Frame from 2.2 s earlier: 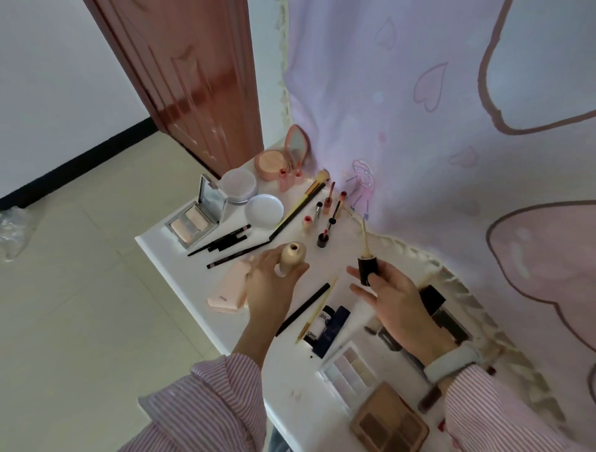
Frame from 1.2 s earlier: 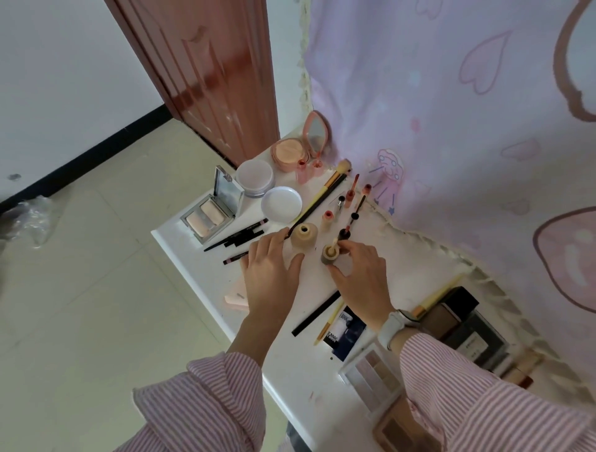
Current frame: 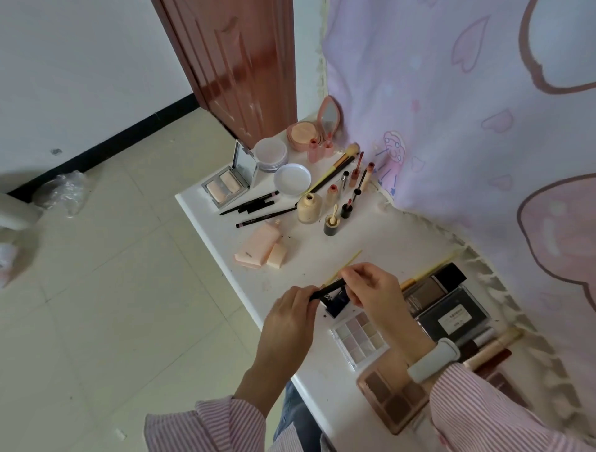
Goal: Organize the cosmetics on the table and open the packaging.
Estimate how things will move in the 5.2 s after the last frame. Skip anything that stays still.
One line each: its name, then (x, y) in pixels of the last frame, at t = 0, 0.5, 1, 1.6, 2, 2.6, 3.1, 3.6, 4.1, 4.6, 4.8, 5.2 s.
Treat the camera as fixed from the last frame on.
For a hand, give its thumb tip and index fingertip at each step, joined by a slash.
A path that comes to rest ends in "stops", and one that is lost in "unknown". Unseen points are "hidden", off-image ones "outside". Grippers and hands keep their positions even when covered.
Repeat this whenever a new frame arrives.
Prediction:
black eyeliner pen: (331, 287) (334, 286) (336, 253) (302, 255) stops
black eyeliner cap: (314, 295) (290, 310) (293, 291) (307, 273) (297, 266) stops
thin yellow makeup brush: (343, 267) (343, 267) (343, 267) (343, 267) (324, 275) (368, 136) (337, 157) (317, 170) stops
white lip gloss tube: (335, 287) (335, 287) (335, 287) (335, 287) (335, 287) (335, 287) (335, 287) (335, 287) (333, 284) (351, 288) (345, 309) (336, 334)
lip gloss cap with applicator: (325, 299) (325, 299) (325, 299) (325, 299) (325, 299) (325, 299) (325, 299) (325, 299) (324, 298) (336, 305) (332, 324) (319, 340)
left hand: (315, 302)/(316, 293) (306, 304)/(298, 289) (295, 292)/(295, 286) (308, 277)/(303, 271) (296, 292)/(292, 282) (262, 241)/(254, 226) (256, 231)/(243, 216) (267, 259)/(257, 240) (288, 328)/(280, 303) (298, 309)/(292, 293) (341, 327)/(331, 304) (308, 318)/(313, 354)
right hand: (341, 269)/(337, 277) (360, 268)/(355, 273) (362, 238)/(352, 239) (348, 249)/(341, 245) (355, 258)/(350, 258) (378, 161)/(369, 161) (315, 142)/(318, 148) (362, 251)/(351, 243) (318, 294)/(323, 273) (365, 264)/(344, 280) (354, 286)/(347, 308) (339, 322)/(335, 322)

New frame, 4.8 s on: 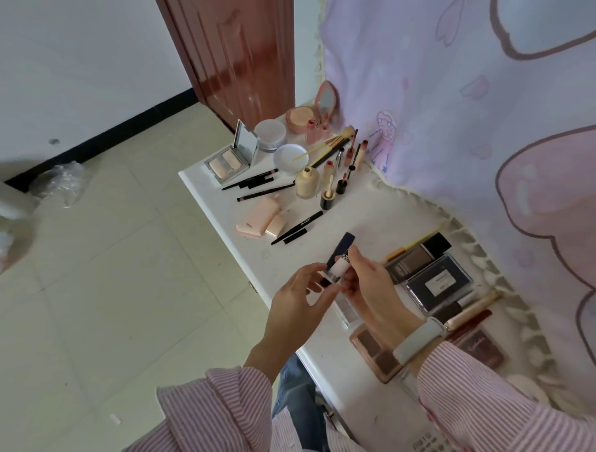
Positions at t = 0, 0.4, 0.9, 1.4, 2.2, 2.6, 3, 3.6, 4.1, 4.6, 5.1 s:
white lip gloss tube: (340, 267) (331, 284) (330, 290) (332, 280) (347, 260) (300, 243) (281, 249) stops
lip gloss cap with applicator: (328, 279) (316, 287) (316, 296) (316, 287) (285, 279) (260, 250) stops
navy and purple lipstick base: (332, 262) (332, 262) (332, 262) (332, 262) (332, 262) (332, 262) (332, 262) (321, 257) (288, 299) (302, 318) (256, 277)
navy lipstick cap: (345, 243) (345, 243) (345, 243) (345, 243) (345, 243) (345, 243) (345, 243) (332, 252) (311, 292) (319, 303) (318, 264)
left hand: (336, 283)/(327, 264) (305, 273)/(310, 303) (307, 278)/(304, 314) (314, 267)/(308, 304) (280, 277)/(292, 287) (268, 254)/(264, 249) (270, 257)/(260, 251) (282, 292)/(256, 272) (312, 305)/(291, 272) (319, 313)/(314, 297) (266, 283)/(260, 271)
right hand: (348, 248)/(342, 267) (334, 275)/(331, 274) (328, 275)/(318, 275) (344, 283)/(337, 271) (359, 267)/(350, 253) (298, 246)/(305, 244) (284, 259)/(287, 246) (329, 255)/(321, 244) (319, 287)/(318, 289) (317, 291)/(315, 298) (315, 270)/(314, 260)

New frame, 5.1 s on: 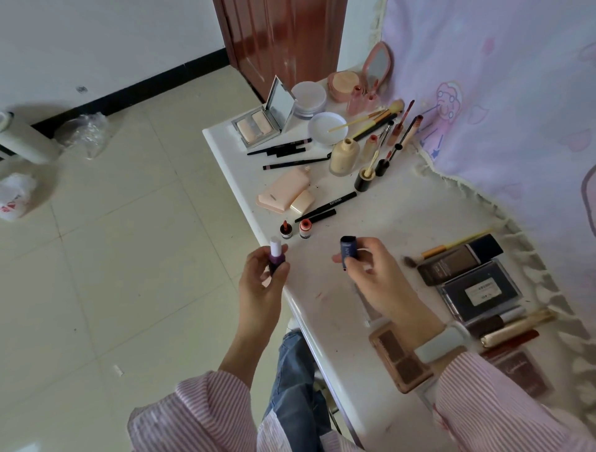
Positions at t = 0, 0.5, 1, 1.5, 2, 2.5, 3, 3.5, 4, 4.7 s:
navy and purple lipstick base: (276, 255) (296, 248) stops
navy lipstick cap: (348, 251) (321, 243) stops
brown glass foundation bottle: (448, 265) (448, 265) (448, 265) (440, 268) (447, 270) (459, 266) (463, 301) (478, 336) (422, 255) (419, 187)
square black foundation cap: (485, 248) (485, 248) (485, 248) (488, 243) (473, 236) (488, 224) (508, 278) (527, 315) (555, 216) (456, 202)
left hand: (285, 263)/(281, 249) (303, 255)/(296, 239) (316, 277)/(298, 255) (337, 307)/(338, 283) (336, 306)/(337, 285) (341, 305)/(340, 291) (453, 322)/(432, 258) (457, 317)/(456, 281) (450, 249)/(419, 258) (425, 194)/(425, 171)
right hand: (342, 257)/(343, 245) (313, 249)/(326, 240) (400, 254)/(411, 230) (420, 275)/(434, 247) (457, 234)/(484, 230) (473, 228)/(493, 215) (489, 273)/(497, 257) (507, 292)/(502, 293) (545, 215)/(550, 190) (448, 207)/(463, 198)

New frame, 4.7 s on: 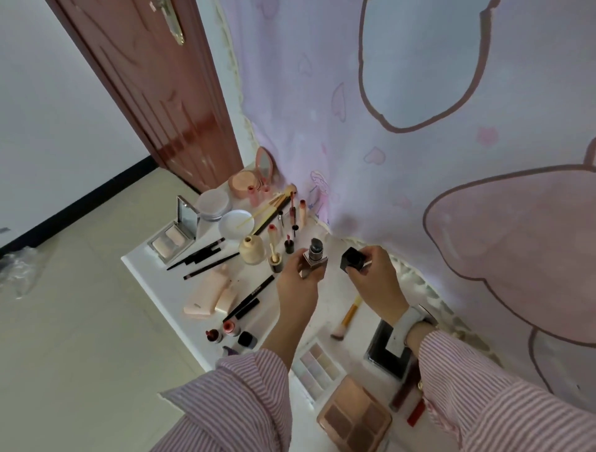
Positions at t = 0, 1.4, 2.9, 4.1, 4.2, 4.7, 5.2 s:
brown glass foundation bottle: (312, 264) (331, 232) stops
square black foundation cap: (353, 260) (347, 246) stops
yellow fluffy makeup brush: (349, 315) (320, 263) (259, 199) (271, 210) stops
white clear-lidded concealer palette: (317, 370) (317, 370) (317, 370) (303, 363) (301, 368) (290, 402) (291, 409)
left hand: (322, 265)/(314, 248) (252, 252)/(248, 233) (198, 285)/(202, 265) (214, 336)/(215, 314) (213, 363)/(215, 340) (271, 417)/(279, 396) (259, 384)/(288, 377)
right hand: (348, 267)/(356, 256) (314, 271)/(315, 264) (260, 214)/(248, 210) (292, 381)/(306, 336) (291, 383)/(301, 338) (302, 386)/(307, 384) (295, 437)/(297, 382)

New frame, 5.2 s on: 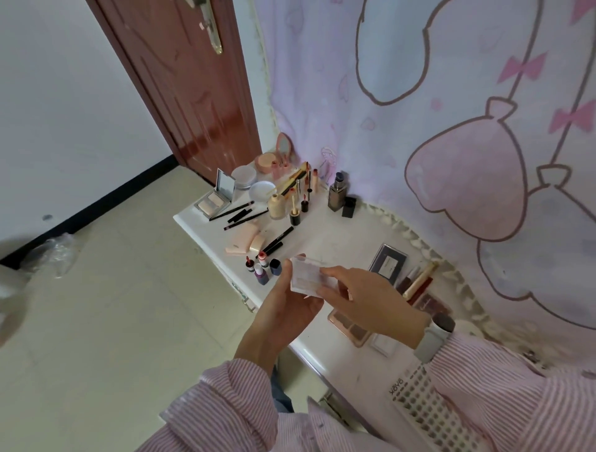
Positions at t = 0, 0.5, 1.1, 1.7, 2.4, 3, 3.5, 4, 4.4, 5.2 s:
white clear-lidded concealer palette: (313, 277) (324, 280) (333, 283) (324, 253) (317, 232) stops
black mirrored powder compact: (387, 265) (387, 265) (387, 265) (387, 265) (387, 265) (380, 237) (363, 254) (335, 268) (338, 278) (341, 281)
left hand: (293, 259)/(311, 258) (312, 258)/(328, 271) (325, 261)/(344, 264) (314, 250)/(309, 252) (319, 250)/(308, 233) (320, 279)/(317, 268) (335, 243)/(332, 243) (323, 247)/(317, 239) (335, 256)/(324, 246) (317, 256)/(325, 251)
right hand: (317, 282)/(317, 263) (337, 301)/(337, 289) (362, 247)/(356, 242) (356, 220)/(351, 228) (359, 222)/(358, 218) (368, 231)/(367, 228) (365, 252)/(364, 252) (344, 265)/(338, 259) (339, 276)/(330, 271) (365, 262)/(361, 264)

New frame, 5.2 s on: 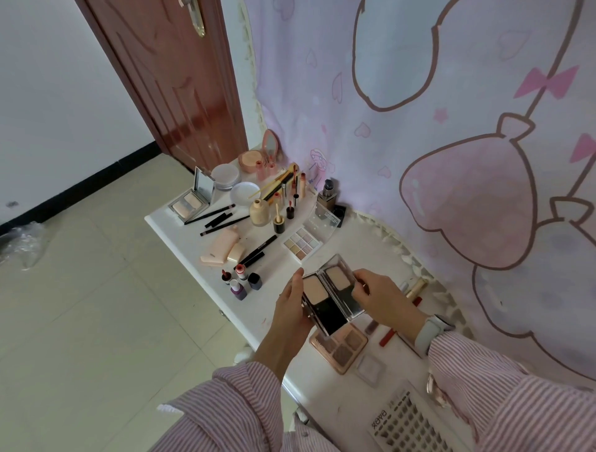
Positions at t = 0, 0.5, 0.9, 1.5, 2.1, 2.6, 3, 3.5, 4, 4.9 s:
black mirrored powder compact: (325, 302) (344, 268) (344, 267) (343, 274) stops
peach eyeshadow palette: (339, 345) (339, 345) (339, 345) (324, 333) (305, 338) (280, 356) (284, 367) (292, 351) (286, 300) (286, 299)
left hand: (300, 275)/(309, 268) (308, 307)/(300, 279) (305, 315)/(301, 285) (277, 329)/(278, 314) (281, 327)/(290, 315) (261, 335)/(283, 326) (266, 347)/(284, 338) (261, 338)/(277, 342) (286, 314)/(279, 297) (331, 375)/(332, 335)
right hand: (352, 282)/(348, 284) (372, 239)/(369, 243) (373, 241)/(371, 239) (316, 352)/(323, 306) (317, 329)/(319, 325) (295, 363)/(291, 345) (302, 385)/(294, 367) (333, 309)/(327, 310) (325, 265)/(316, 272) (374, 323)/(369, 320)

